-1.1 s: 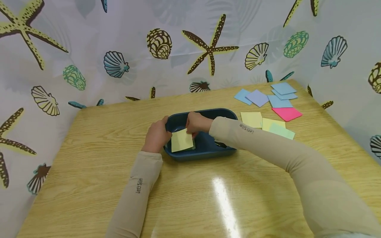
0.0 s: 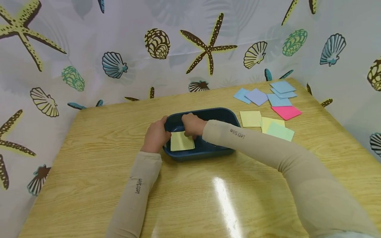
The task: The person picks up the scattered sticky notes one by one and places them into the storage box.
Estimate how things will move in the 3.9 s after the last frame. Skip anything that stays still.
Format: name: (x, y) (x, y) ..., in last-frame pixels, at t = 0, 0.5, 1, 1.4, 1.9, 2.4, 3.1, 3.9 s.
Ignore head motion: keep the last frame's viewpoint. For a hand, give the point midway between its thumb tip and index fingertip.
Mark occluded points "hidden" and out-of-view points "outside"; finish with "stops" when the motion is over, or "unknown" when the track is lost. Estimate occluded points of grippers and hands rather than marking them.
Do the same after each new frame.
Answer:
right hand: (188, 131) (189, 132) (191, 128) (211, 100) (251, 87) (257, 95) (260, 102) (259, 83)

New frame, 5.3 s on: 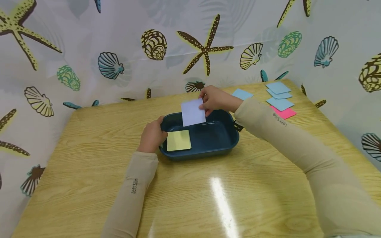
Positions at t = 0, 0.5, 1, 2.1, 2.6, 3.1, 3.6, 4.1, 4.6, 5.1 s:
lavender sticky note pad: (193, 112) (182, 129) (177, 136) (178, 140) stops
right hand: (200, 106) (188, 121) (184, 129) (185, 132) (180, 138) (182, 137) (180, 128) (206, 99) (240, 106) (242, 118)

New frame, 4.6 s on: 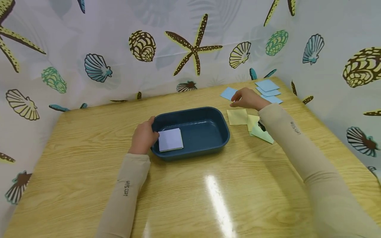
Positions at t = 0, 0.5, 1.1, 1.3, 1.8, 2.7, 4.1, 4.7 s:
yellow sticky note pad: (237, 117) (237, 117) (238, 116) (237, 113) (232, 102) (181, 125) (169, 139) (170, 140)
right hand: (230, 104) (232, 116) (233, 113) (232, 112) (227, 96) (180, 117) (168, 131) (166, 133)

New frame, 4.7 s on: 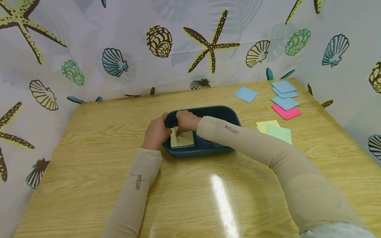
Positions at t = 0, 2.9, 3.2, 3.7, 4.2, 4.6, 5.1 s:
light green sticky note pad: (280, 134) (263, 112) (230, 109) (191, 125) (180, 134) stops
right hand: (179, 130) (260, 105) (233, 104) (195, 118) (185, 127) stops

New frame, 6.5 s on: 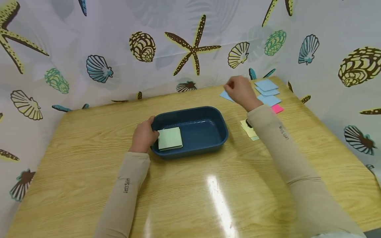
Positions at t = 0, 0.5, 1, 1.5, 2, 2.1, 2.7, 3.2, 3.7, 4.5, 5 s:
light blue sticky note pad: (269, 100) (269, 100) (265, 99) (265, 99) (262, 102) (260, 99) (213, 96) (195, 119) (191, 132) (191, 136) (191, 136)
right hand: (224, 90) (267, 99) (266, 103) (267, 102) (267, 96) (264, 95) (217, 92) (197, 113) (194, 124) (191, 125) (191, 126)

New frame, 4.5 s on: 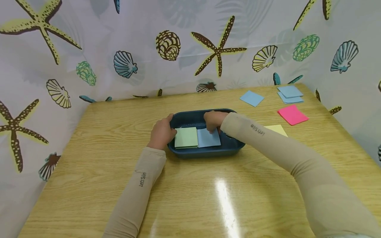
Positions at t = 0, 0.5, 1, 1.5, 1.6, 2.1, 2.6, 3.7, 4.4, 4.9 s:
hot pink sticky note pad: (293, 115) (293, 115) (293, 115) (293, 115) (293, 115) (293, 115) (292, 116) (291, 111) (263, 93) (238, 102)
right hand: (209, 126) (209, 127) (210, 127) (210, 126) (210, 123) (257, 90) (286, 112) (295, 105) (264, 87) (238, 94)

